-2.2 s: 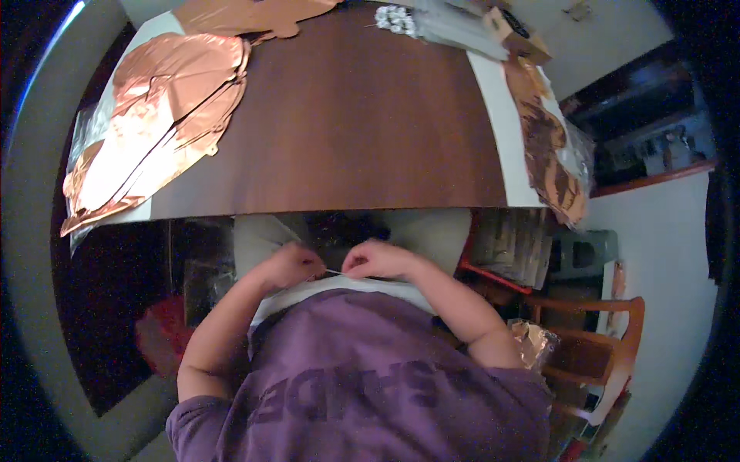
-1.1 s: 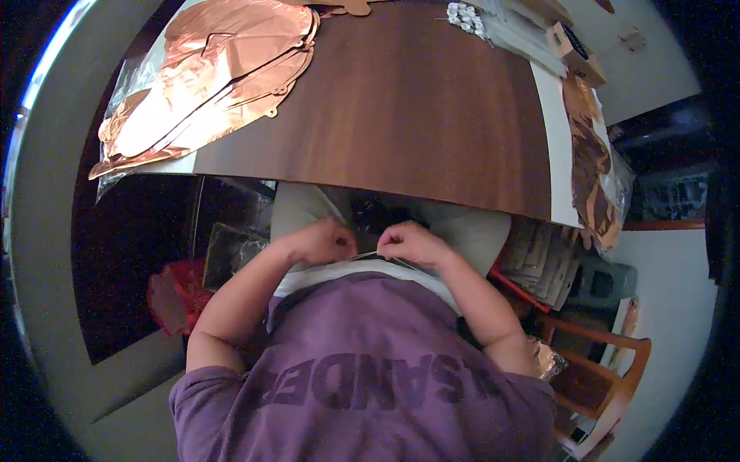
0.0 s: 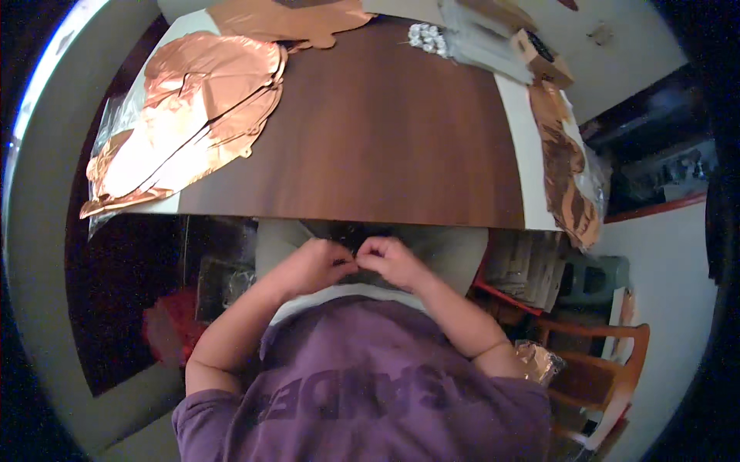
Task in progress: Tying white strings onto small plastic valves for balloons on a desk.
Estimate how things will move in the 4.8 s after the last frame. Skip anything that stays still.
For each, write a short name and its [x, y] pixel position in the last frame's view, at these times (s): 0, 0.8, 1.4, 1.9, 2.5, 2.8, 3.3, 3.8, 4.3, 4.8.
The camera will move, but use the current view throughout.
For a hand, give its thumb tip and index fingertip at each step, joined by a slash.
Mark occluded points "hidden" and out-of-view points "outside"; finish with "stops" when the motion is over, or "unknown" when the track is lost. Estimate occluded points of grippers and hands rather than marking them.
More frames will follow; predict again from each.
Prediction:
white balloon ribbon: [355, 261] [364, 255] [333, 252] [396, 250] [384, 195] [384, 190] [384, 184] [386, 185] [395, 203] [406, 218]
left hand: [356, 271]/[349, 272] [353, 248]/[358, 254] [331, 222]/[330, 220] [367, 269]/[385, 267] [366, 204]/[385, 193] [365, 197]/[379, 186] [366, 192]/[381, 180] [370, 198]/[383, 189] [381, 211]/[397, 200] [391, 230]/[404, 219]
right hand: [358, 260]/[359, 261] [369, 240]/[364, 250] [351, 309]/[352, 304] [399, 215]/[397, 223] [390, 253]/[384, 257] [388, 272]/[388, 278] [381, 273]/[385, 279] [381, 269]/[390, 273] [391, 255]/[391, 260] [397, 233]/[395, 237]

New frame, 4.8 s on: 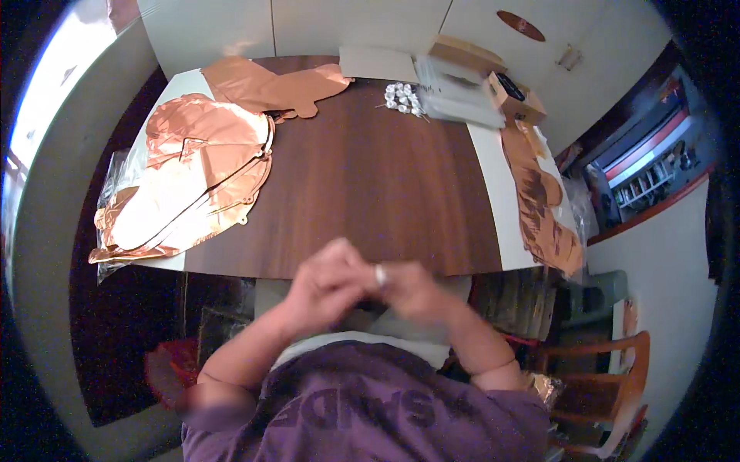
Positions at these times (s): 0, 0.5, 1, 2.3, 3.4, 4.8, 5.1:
white balloon ribbon: [380, 275] [390, 293] [389, 286] [380, 275] [385, 277] [367, 249] [371, 253]
left hand: [368, 287]/[378, 277] [376, 302]/[388, 296] [374, 292]/[385, 287] [370, 285]/[378, 277] [381, 288]/[383, 282] [356, 274]/[372, 254] [356, 281]/[373, 258]
right hand: [374, 288]/[374, 292] [390, 264]/[388, 272] [388, 269]/[389, 273] [380, 261]/[384, 266] [383, 267]/[386, 271] [378, 257]/[376, 253] [384, 258]/[388, 255]

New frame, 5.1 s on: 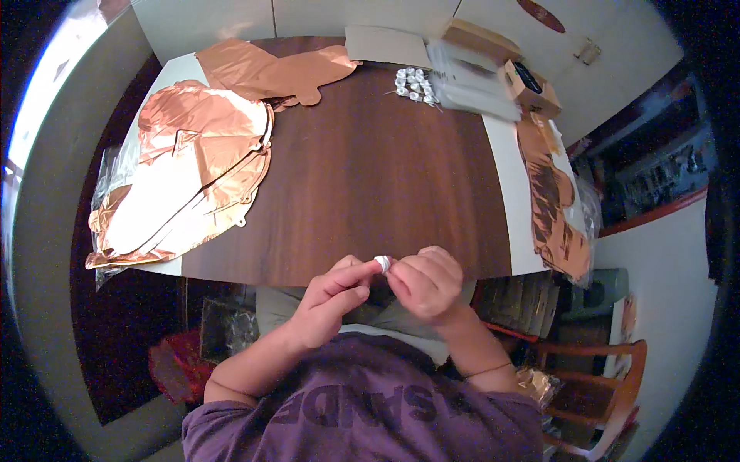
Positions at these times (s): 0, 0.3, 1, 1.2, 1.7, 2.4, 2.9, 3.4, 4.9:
white balloon ribbon: [383, 264] [388, 278] [400, 246] [423, 141] [404, 106] [405, 98] stops
left hand: [364, 291]/[383, 266] [370, 289]/[386, 280] [393, 242]/[399, 246] [378, 210]/[384, 200] [371, 262]/[378, 252] [359, 296]/[367, 286] [318, 314]/[319, 307] [327, 327]/[326, 323] [352, 332]/[349, 334]
right hand: [395, 266]/[400, 265] [392, 276]/[399, 262] [407, 251]/[411, 241] [425, 148]/[433, 146] [406, 113]/[411, 114] [427, 120]/[427, 113] [378, 318]/[381, 309] [365, 328]/[363, 328] [368, 305]/[366, 309]

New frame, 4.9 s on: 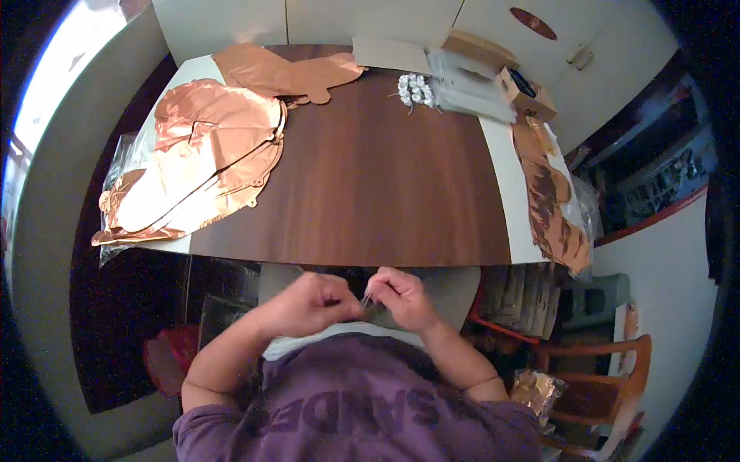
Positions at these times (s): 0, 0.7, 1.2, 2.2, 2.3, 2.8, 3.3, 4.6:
white balloon ribbon: [365, 300] [401, 296] [405, 297] [404, 294] [371, 235] [376, 250] [388, 271] [382, 239]
left hand: [355, 310]/[352, 314] [377, 319]/[395, 315] [386, 314]/[403, 312] [381, 306]/[401, 302] [356, 248]/[376, 237] [363, 261]/[380, 252] [367, 279]/[390, 272] [371, 261]/[386, 254]
right hand: [372, 287]/[369, 292] [400, 265]/[401, 269] [409, 247]/[410, 254] [401, 255]/[402, 261] [387, 281]/[388, 284] [402, 259]/[400, 264] [402, 251]/[403, 256] [392, 270]/[395, 273]

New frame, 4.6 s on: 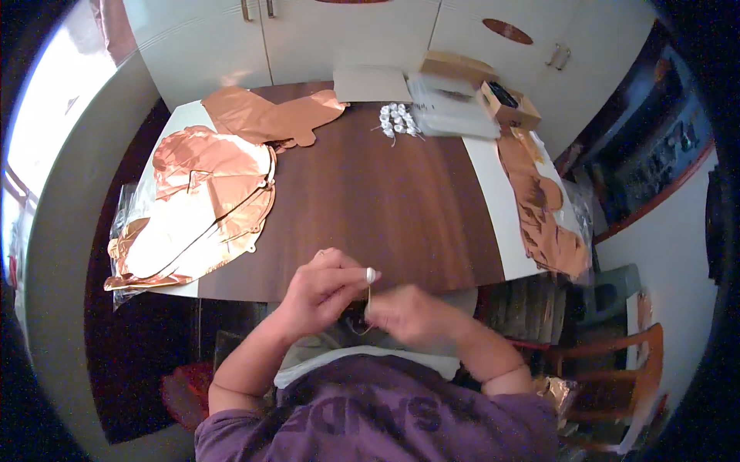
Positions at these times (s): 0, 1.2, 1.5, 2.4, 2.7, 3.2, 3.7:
white balloon ribbon: [370, 276] [378, 286] [371, 285] [388, 310] [392, 293] [405, 190] [399, 143]
left hand: [361, 298]/[373, 291] [371, 292]/[378, 281] [368, 291]/[375, 283] [383, 316]/[384, 315] [391, 294]/[389, 294] [385, 195]/[389, 194] [350, 243]/[353, 238]
right hand: [382, 304]/[385, 306] [382, 291]/[386, 290] [372, 303]/[379, 300] [395, 319]/[388, 302] [403, 296]/[401, 283] [410, 191]/[415, 186] [406, 146]/[407, 147]

